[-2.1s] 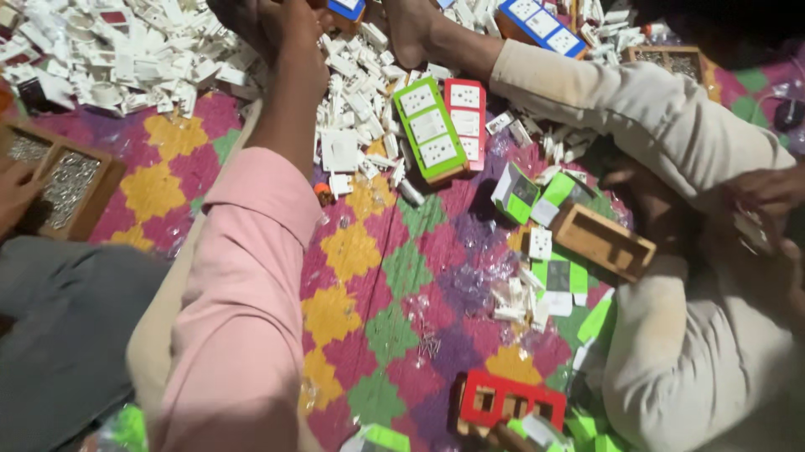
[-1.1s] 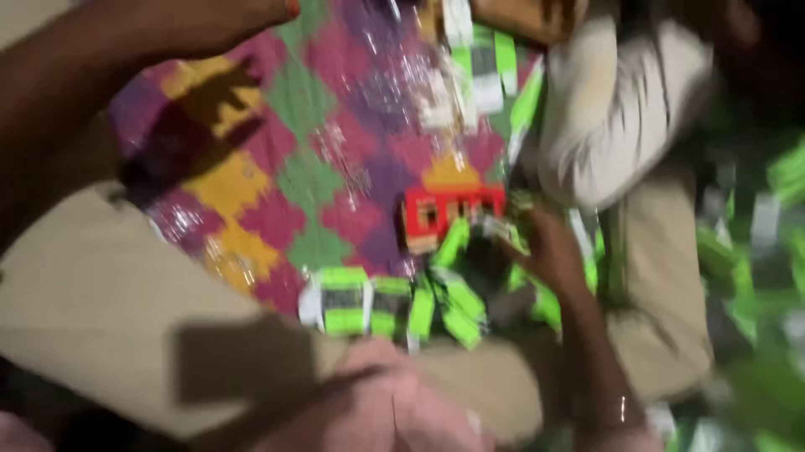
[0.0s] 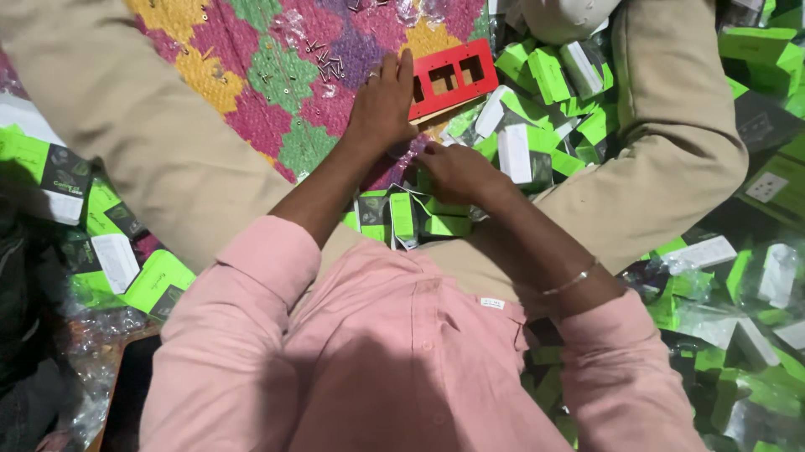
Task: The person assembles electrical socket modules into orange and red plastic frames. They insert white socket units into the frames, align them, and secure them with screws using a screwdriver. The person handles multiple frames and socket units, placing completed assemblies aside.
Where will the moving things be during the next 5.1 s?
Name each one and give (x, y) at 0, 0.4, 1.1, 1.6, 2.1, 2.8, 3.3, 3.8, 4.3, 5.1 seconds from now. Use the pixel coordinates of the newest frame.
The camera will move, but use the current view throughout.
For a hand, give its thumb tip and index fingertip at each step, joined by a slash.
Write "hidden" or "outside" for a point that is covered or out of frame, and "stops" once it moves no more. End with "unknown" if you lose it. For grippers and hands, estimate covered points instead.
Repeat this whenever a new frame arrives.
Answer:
red three-slot plastic frame: (444, 78) (433, 78) (445, 85) (242, 69) (248, 92) (297, 87) (378, 104) (387, 160) (404, 139) (369, 128)
white socket module: outside outside outside outside outside outside (402, 105) (376, 154) (375, 143) (330, 140)
open wooden box: (443, 100) (443, 100) (443, 100) (400, 75) stops
left hand: (410, 132)/(404, 51) (402, 124)/(395, 63) (390, 135)/(377, 42) (175, 106)/(199, 105) (176, 116)/(204, 113) (208, 109)/(243, 95) (291, 100)/(329, 99) (379, 169)/(382, 144) (379, 154)/(379, 127) (330, 120)/(332, 122)
right hand: (439, 187)/(418, 156) (453, 149)/(455, 130) (521, 79)/(500, 68) (415, 69)/(430, 26) outside (407, 3)/outside (386, 140)/(395, 87) (387, 187)/(359, 152) (369, 180)/(372, 109) outside

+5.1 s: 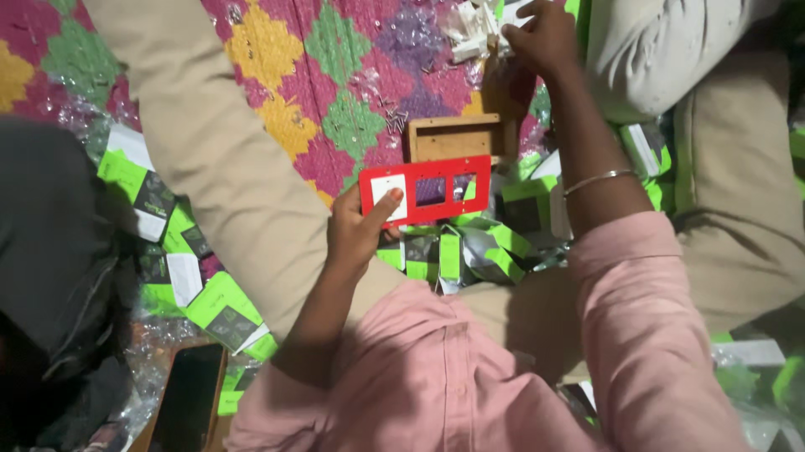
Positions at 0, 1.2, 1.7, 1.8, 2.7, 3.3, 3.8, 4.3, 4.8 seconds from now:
red three-slot plastic frame: (426, 191) (400, 175) (419, 199) (416, 195) (436, 188) (288, 131) (279, 136) (289, 121) (304, 120)
white socket module: (389, 197) (360, 193) (383, 205) (381, 204) (391, 201) (253, 166) (252, 169) (261, 170) (276, 166)
open wooden box: (458, 139) (458, 139) (458, 139) (458, 139) (458, 139) (458, 139) (475, 154) stops
small white switch modules: (513, 20) (520, 127) (532, 142) stops
left hand: (397, 191)/(397, 191) (365, 185)/(363, 181) (393, 196)/(392, 193) (391, 196)/(388, 194) (397, 203)/(387, 159) (260, 173)/(218, 149) (254, 173)/(211, 147) (264, 172)/(220, 144) (283, 169)/(240, 141)
right hand: (506, 22)/(518, 4) (534, 137)/(540, 113) (467, 178)/(460, 158) (477, 161)/(471, 144) (489, 166)/(486, 155) (480, 155)/(482, 144) (431, 188)/(428, 129) (388, 96)/(391, 93) (414, 99)/(422, 98)

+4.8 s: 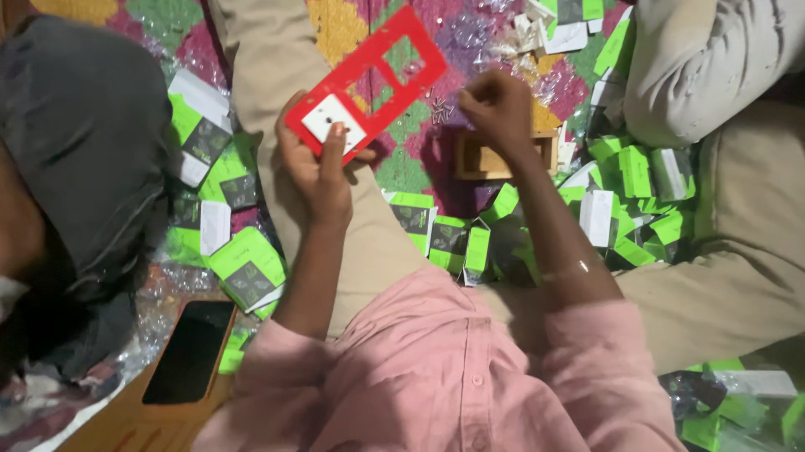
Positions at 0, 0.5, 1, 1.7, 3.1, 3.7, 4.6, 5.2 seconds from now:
red three-slot plastic frame: (367, 87) (487, 165) (493, 178) (487, 165) (481, 168) (483, 203) (497, 215) (403, 111)
white socket module: (333, 124) (448, 179) (460, 187) (461, 182) (456, 185) (453, 195) (460, 204) (360, 135)
small metal screw: hidden (499, 178) (463, 183) (465, 179) (463, 178) (460, 178) (465, 187) (351, 118)
left hand: (339, 128)/(304, 96) (454, 183)/(437, 140) (458, 200)/(457, 155) (460, 196)/(453, 152) (458, 194)/(461, 154) (454, 192)/(457, 161) (463, 198)/(461, 166) (356, 133)/(351, 112)
right hand: (462, 95)/(470, 95) (505, 182)/(508, 169) (467, 193)/(468, 183) (470, 185)/(474, 178) (462, 180)/(473, 172) (479, 195)/(487, 182) (486, 202)/(498, 186) (450, 113)/(459, 103)

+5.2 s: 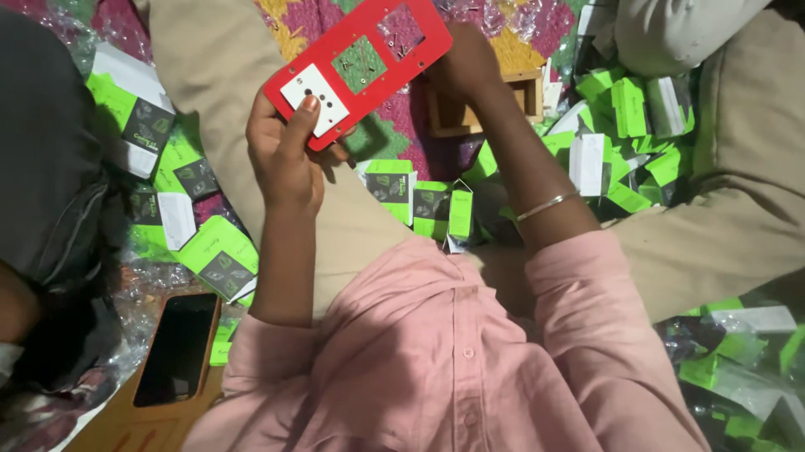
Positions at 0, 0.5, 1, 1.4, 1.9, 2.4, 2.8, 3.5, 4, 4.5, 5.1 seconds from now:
red three-slot plastic frame: (358, 67) (366, 66) (366, 63) (369, 62) (434, 92) (448, 99) (447, 100) (447, 106) (449, 107) (483, 113) (482, 130)
white socket module: (314, 100) (322, 100) (326, 96) (328, 95) (391, 119) (409, 124) (409, 124) (412, 127) (409, 125) (434, 128) (442, 148)
small metal screw: (301, 82) (310, 81) (312, 77) (315, 77) (382, 101) (404, 107) (404, 108) (409, 112) (404, 107) (428, 108) hidden
small metal screw: hidden hidden hidden hidden (439, 142) (416, 150) (416, 152) (416, 151) (415, 144) (440, 149) hidden
left hand: (309, 99)/(300, 74) (321, 101)/(312, 80) (323, 96)/(314, 76) (326, 96)/(318, 78) (392, 120)/(385, 101) (410, 128)/(397, 94) (414, 129)/(398, 91) (416, 133)/(404, 97) (411, 128)/(398, 93) (449, 190)/(435, 126) (430, 196)/(446, 165)
right hand: (420, 62)/(430, 49) (412, 55)/(421, 44) (405, 61)/(417, 50) (432, 49)/(439, 48) (449, 153)/(448, 140) (426, 159)/(424, 148) (424, 159)/(424, 150) (421, 160)/(426, 153) (459, 123)/(495, 114) (558, 85)/(537, 101) (551, 88)/(531, 112)

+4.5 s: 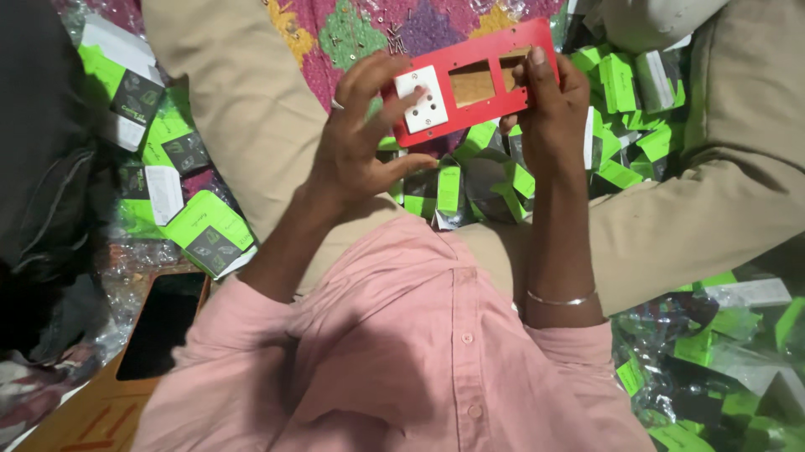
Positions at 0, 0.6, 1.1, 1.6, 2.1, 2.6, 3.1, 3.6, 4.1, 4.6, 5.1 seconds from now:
red three-slot plastic frame: (469, 83) (467, 97) (466, 100) (378, 13) (359, 0) (406, 37) (395, 34) (288, 28) (312, 13) (418, 35) (451, 76)
white socket module: (421, 99) (428, 116) (430, 119) (363, 54) (337, 43) (366, 59) (355, 50) (358, 50) (361, 50) (365, 50) (406, 87)
left hand: (433, 154)/(416, 81) (417, 165)/(431, 129) (412, 155)/(432, 125) (359, 85)/(345, 45) (318, 65)/(322, 39) (334, 45)/(356, 41) (314, 21)/(340, 27) outside/(251, 16) outside/(255, 10) (332, 26)/(353, 44) (380, 57)/(401, 60)
right hand: (542, 51)/(522, 70) (536, 56)/(517, 82) (533, 50)/(509, 82) outside outside (422, 53)/(432, 15) (415, 45)/(421, 10) (397, 37)/(402, 34) (340, 63)/(345, 60) (485, 64)/(493, 55) (491, 69)/(497, 73)

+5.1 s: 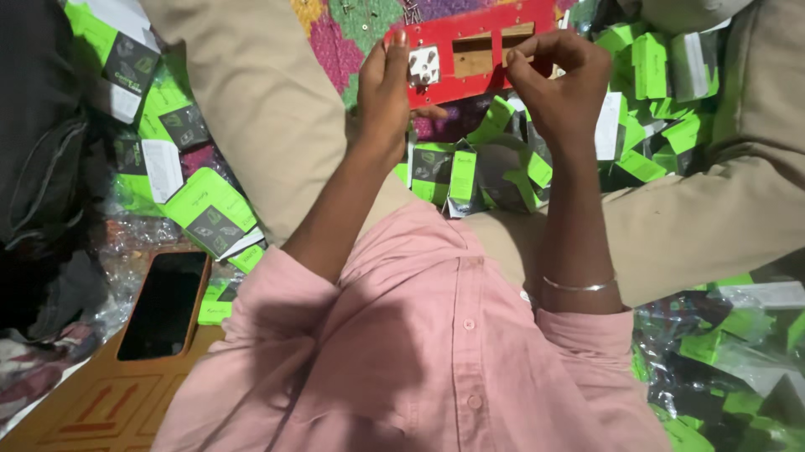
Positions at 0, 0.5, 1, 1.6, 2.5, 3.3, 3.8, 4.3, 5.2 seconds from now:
red three-slot plastic frame: (472, 55) (468, 68) (469, 69) (472, 69) (476, 68) (445, 72) (455, 73) (464, 50) (461, 24)
white socket module: (423, 65) (422, 71) (423, 71) (425, 71) (429, 71) (403, 75) (413, 75) (425, 63) hidden
left hand: (397, 32)/(419, 35) (408, 45)/(418, 34) (408, 47)/(420, 51) (413, 45)/(422, 44) (417, 44)/(426, 46) (390, 49)/(394, 55) (402, 43)/(412, 46) (410, 37)/(414, 28) (414, 44)/(417, 32)
right hand: (516, 49)/(521, 53) (519, 53)/(529, 56) (519, 53)/(524, 56) (529, 46)/(538, 48) (522, 50)/(530, 49) (493, 56)/(497, 42) (490, 52)/(496, 38) (446, 49)/(450, 34) (434, 53)/(438, 40)

